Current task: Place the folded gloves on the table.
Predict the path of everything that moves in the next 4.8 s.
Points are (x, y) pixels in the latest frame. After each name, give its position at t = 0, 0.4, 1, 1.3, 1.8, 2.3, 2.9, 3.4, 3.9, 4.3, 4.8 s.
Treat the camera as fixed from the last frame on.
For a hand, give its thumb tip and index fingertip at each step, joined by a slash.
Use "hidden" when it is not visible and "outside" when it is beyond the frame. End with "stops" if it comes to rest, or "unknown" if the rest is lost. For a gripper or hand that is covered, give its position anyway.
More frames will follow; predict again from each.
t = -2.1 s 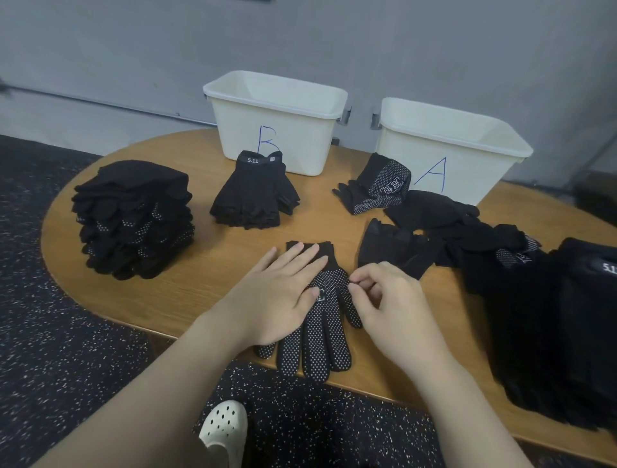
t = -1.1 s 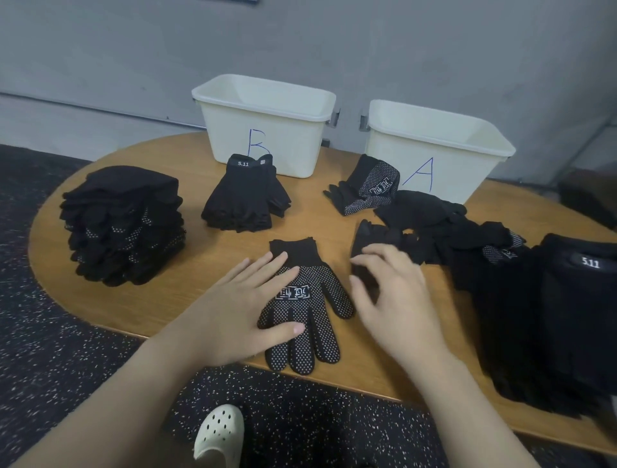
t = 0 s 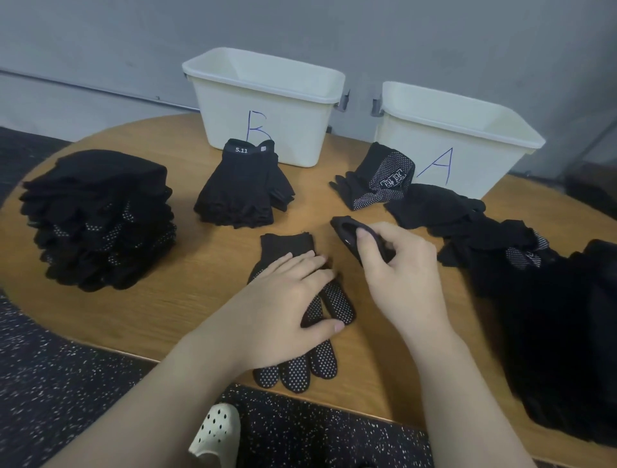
black dotted full-finger glove: (301, 311) (235, 310) (198, 300) stops
black fingerless glove: (362, 239) (339, 245) (333, 276) (345, 290) (357, 310) (346, 316) stops
black fingerless glove with 5.11 strap: (472, 247) (472, 247) (472, 247) (472, 247) (472, 247) (474, 238) (475, 238) (418, 246) (413, 253) (403, 248) (426, 224)
left hand: (348, 317)/(344, 256) (275, 328)/(285, 265) (309, 328)/(320, 280) (326, 337)/(321, 331) (371, 327)/(369, 275) (365, 330)/(367, 276) (358, 327)/(360, 275) (357, 330)/(359, 276) (360, 328)/(359, 287) (361, 325)/(356, 292) (346, 285)/(346, 262)
right hand: (364, 230)/(354, 244) (342, 245)/(332, 253) (327, 302)/(310, 301) (350, 322)/(340, 314) (423, 264)/(439, 246) (426, 248)/(451, 241) (456, 256)/(444, 248) (395, 267)/(385, 266) (394, 278)/(405, 250) (391, 252)/(393, 252) (462, 210)/(429, 206)

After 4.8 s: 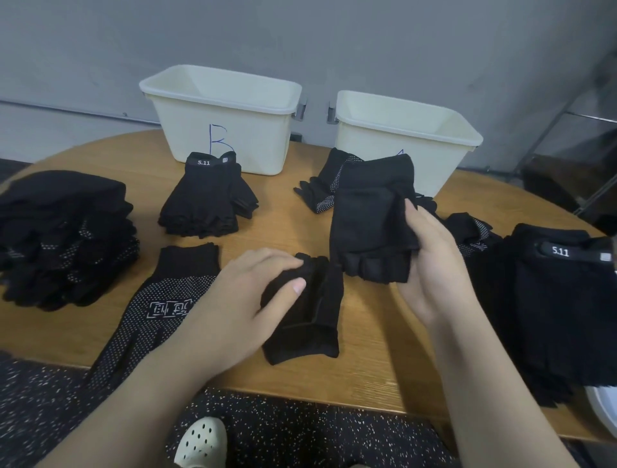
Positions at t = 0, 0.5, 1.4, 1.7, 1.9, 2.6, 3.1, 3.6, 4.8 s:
black fingerless glove: (307, 311) (307, 311) (307, 311) (307, 311) (307, 311) (307, 311) hidden hidden (313, 288)
black fingerless glove with 5.11 strap: (373, 220) (340, 251) (282, 261) (289, 291) (299, 291) (315, 279) (316, 284) (306, 284) (302, 258)
left hand: (300, 282)/(304, 261) (302, 261)/(303, 282) (258, 263)/(261, 258) (268, 315)/(276, 292) (281, 334)/(282, 293) (311, 303)/(304, 291) (334, 333)/(322, 301) (311, 334)/(309, 292) (271, 265)/(229, 288)
right hand: (403, 205)/(376, 203) (378, 224)/(335, 218) (306, 248)/(295, 236) (319, 302)/(305, 291) (329, 302)/(320, 276) (360, 281)/(364, 261) (375, 261)/(372, 251) (329, 298)/(316, 270) (332, 231)/(325, 221)

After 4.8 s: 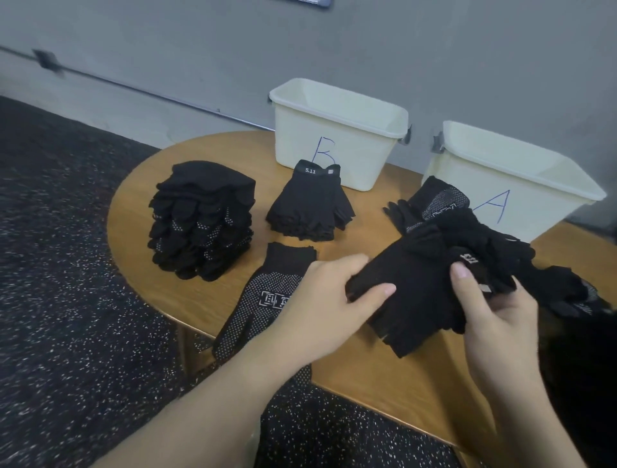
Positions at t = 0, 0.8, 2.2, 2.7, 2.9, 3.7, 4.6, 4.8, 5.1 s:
black dotted full-finger glove: (267, 297) (267, 297) (267, 297) (267, 297) (326, 321) (372, 323) (378, 362) stops
black fingerless glove with 5.11 strap: (424, 285) (316, 192) stops
black dotted full-finger glove: (440, 200) (440, 200) (440, 200) (437, 202) (434, 200) (464, 180) (341, 306) (353, 300) (362, 299)
left hand: (390, 284)/(353, 297) (290, 192)/(297, 198) (295, 235)/(292, 194) (317, 296)/(304, 282) (350, 304)/(339, 287) (383, 266)/(386, 230) (327, 273)/(328, 279) (329, 280)/(326, 282) (339, 279)/(335, 287)
right hand: (462, 265)/(456, 254) (320, 171)/(321, 173) (313, 203)/(316, 173) (417, 221)/(437, 214) (415, 212)/(447, 199) (502, 156)/(490, 166) (373, 257)/(387, 282) (387, 248)/(404, 275) (392, 245)/(411, 273)

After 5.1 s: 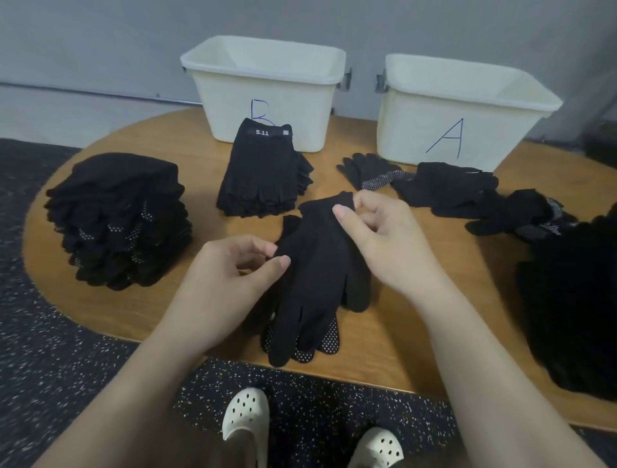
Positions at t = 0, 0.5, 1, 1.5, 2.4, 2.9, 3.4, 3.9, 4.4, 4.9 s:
black dotted full-finger glove: (314, 270) (322, 274) (303, 276) (302, 281) (301, 304) (305, 300) stops
left hand: (284, 254)/(282, 264) (286, 247)/(281, 279) (270, 251)/(264, 262) (279, 231)/(298, 212) (279, 241)/(279, 241) (279, 235)/(283, 233) (275, 235)/(278, 228) stops
right hand: (335, 205)/(362, 231) (338, 202)/(352, 233) (321, 217)/(330, 234) (342, 221)/(340, 226) (344, 282)/(361, 294) (355, 271)/(366, 288) (350, 306)/(371, 325) (353, 318)/(376, 340) (343, 351)/(360, 342) (338, 361)/(324, 336)

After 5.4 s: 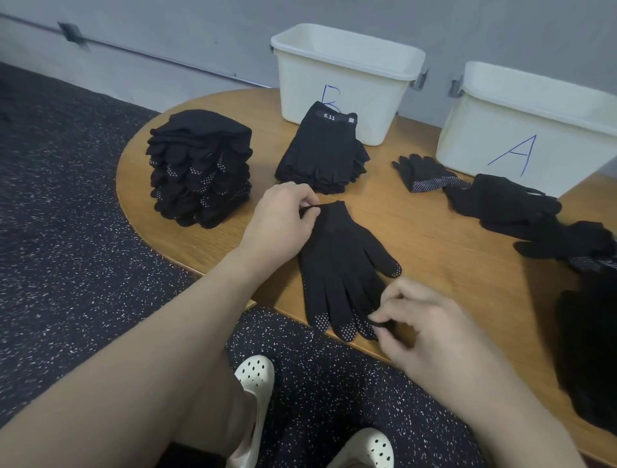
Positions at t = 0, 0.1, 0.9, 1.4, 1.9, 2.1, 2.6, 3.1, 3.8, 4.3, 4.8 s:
black dotted full-finger glove: (341, 265) (341, 265) (342, 264) (340, 261) (342, 261) (342, 261) (328, 257) (340, 264) (347, 249) (352, 265) (353, 269)
left hand: (314, 204)/(316, 202) (314, 205)/(316, 203) (314, 206)/(316, 204) (314, 205)/(316, 202) (314, 208)/(317, 207) (319, 209)/(317, 208) (324, 224)/(318, 224) (323, 225)/(308, 228) (342, 200)/(348, 196) (332, 252)/(346, 234) (344, 274)/(337, 264)
right hand: (372, 338)/(370, 334) (366, 339)/(365, 333) (352, 334)/(346, 332) (325, 321)/(324, 305) (339, 329)/(336, 336) (323, 334)/(332, 333) (314, 257)/(341, 217) (329, 297)/(382, 245) (347, 280)/(400, 224) (367, 277)/(366, 229) (361, 282)/(353, 272)

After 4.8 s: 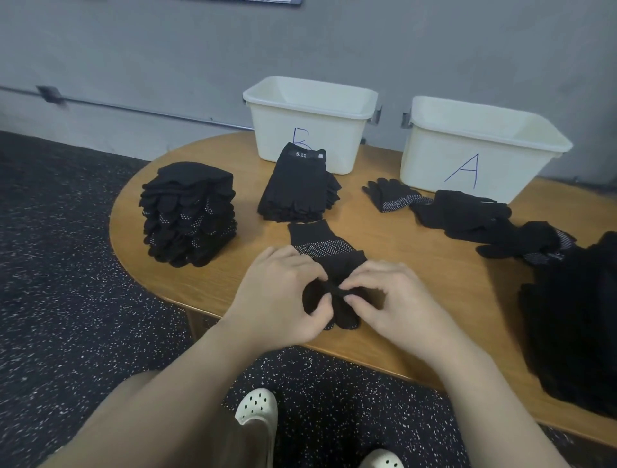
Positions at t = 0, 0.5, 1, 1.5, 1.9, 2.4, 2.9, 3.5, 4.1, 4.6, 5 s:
black dotted full-finger glove: (335, 288) (330, 289) (331, 289) (332, 292) (326, 286) (283, 207) (194, 157) (175, 156) (179, 167) (174, 168) (177, 178)
left hand: (328, 293)/(321, 284) (329, 281)/(325, 241) (316, 279)/(317, 242) (324, 275)/(310, 261) (317, 272)/(310, 264) (269, 227)/(275, 210) (174, 160)/(179, 150) (153, 160)/(153, 162) (146, 172)/(141, 170) (160, 166)/(169, 153) (159, 185)/(170, 169)
right hand: (344, 298)/(336, 290) (335, 275)/(325, 249) (341, 281)/(352, 245) (354, 257)/(352, 224) (348, 277)/(335, 269) (317, 198)/(306, 191) (220, 164)/(212, 153) (197, 160)/(196, 165) (195, 157)/(207, 166) (171, 162)/(177, 147) (179, 179)/(189, 161)

